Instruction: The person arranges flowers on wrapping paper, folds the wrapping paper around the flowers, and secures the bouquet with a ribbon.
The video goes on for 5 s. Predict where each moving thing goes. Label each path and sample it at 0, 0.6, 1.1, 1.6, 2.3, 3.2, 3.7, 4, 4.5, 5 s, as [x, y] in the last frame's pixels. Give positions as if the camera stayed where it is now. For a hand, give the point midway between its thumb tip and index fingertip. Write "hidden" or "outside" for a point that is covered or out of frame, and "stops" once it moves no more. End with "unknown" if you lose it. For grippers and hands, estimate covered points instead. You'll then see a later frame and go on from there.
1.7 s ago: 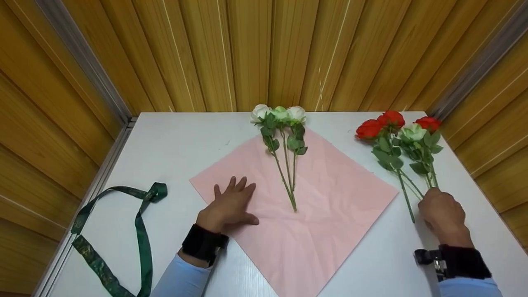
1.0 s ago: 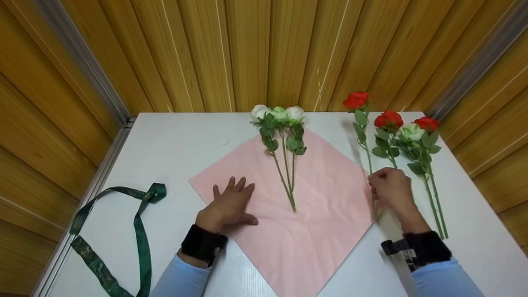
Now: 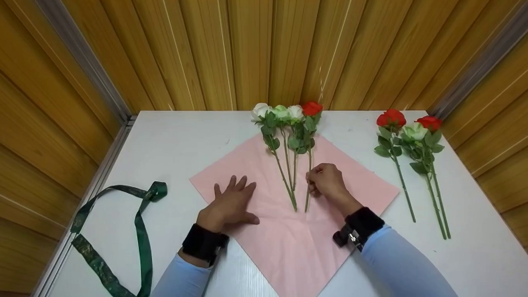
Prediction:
right hand: [312, 178] [308, 177] [309, 179] [316, 178] [340, 177] [395, 184] [412, 198] [416, 201] [417, 201] [411, 203]

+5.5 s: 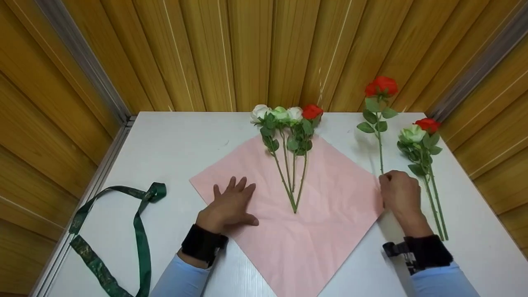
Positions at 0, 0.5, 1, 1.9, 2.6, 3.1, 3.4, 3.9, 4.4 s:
red rose: [380, 135] [309, 133] [281, 147] stops
right hand: [386, 182] [319, 178] [296, 186] [295, 188] [300, 187] [324, 184] [348, 184] [379, 187] [422, 205]

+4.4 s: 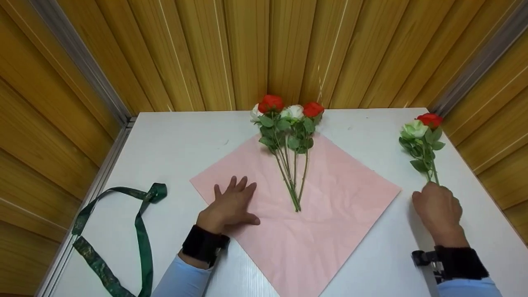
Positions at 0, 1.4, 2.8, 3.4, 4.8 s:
red rose: [433, 161] [428, 157] [310, 137] [301, 141] [296, 143]
right hand: [425, 201] [433, 205] [314, 183] [304, 185] [308, 186]

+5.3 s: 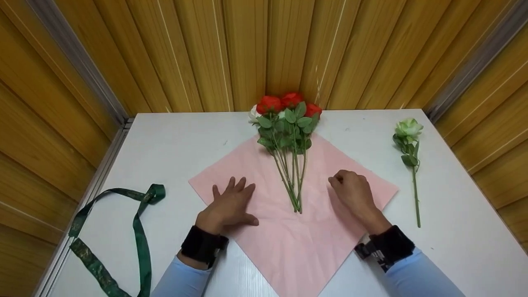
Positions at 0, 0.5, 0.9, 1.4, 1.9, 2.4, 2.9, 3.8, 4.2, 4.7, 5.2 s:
pale green rose: [413, 167] [413, 167] [413, 167] [413, 167] [413, 166] [402, 153] [354, 139] [290, 140] stops
right hand: [336, 183] [379, 185] [412, 203] [422, 211] [421, 209] [406, 200] [362, 184] [303, 182] stops

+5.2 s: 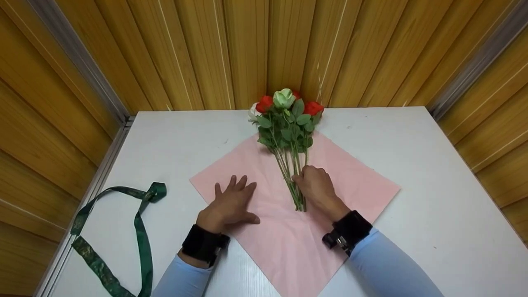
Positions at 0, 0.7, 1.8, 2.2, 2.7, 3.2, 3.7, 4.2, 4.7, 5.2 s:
pink and blue wrapping paper: [295, 200] [295, 200] [295, 199] [295, 199] [294, 197] [295, 185] stops
left hand: [262, 204] [264, 214] [267, 228] [264, 234] [255, 217] [247, 202] [245, 207] [236, 209] [229, 203] [297, 234]
right hand: [303, 183] [319, 197] [351, 234] [354, 216] [352, 207] [354, 203] [355, 207] stops

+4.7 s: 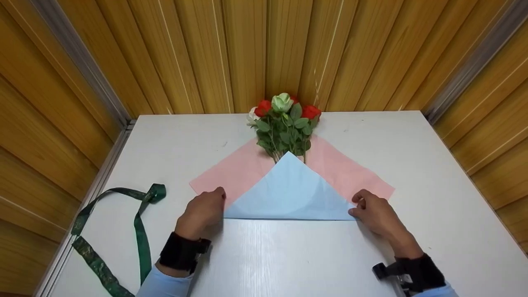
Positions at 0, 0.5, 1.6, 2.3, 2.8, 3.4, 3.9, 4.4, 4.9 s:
left hand: [227, 204] [295, 235] [299, 243] unknown
right hand: [356, 210] [356, 208] [359, 211] [304, 234] [324, 243] [359, 227] [322, 237] [328, 238] [354, 236]

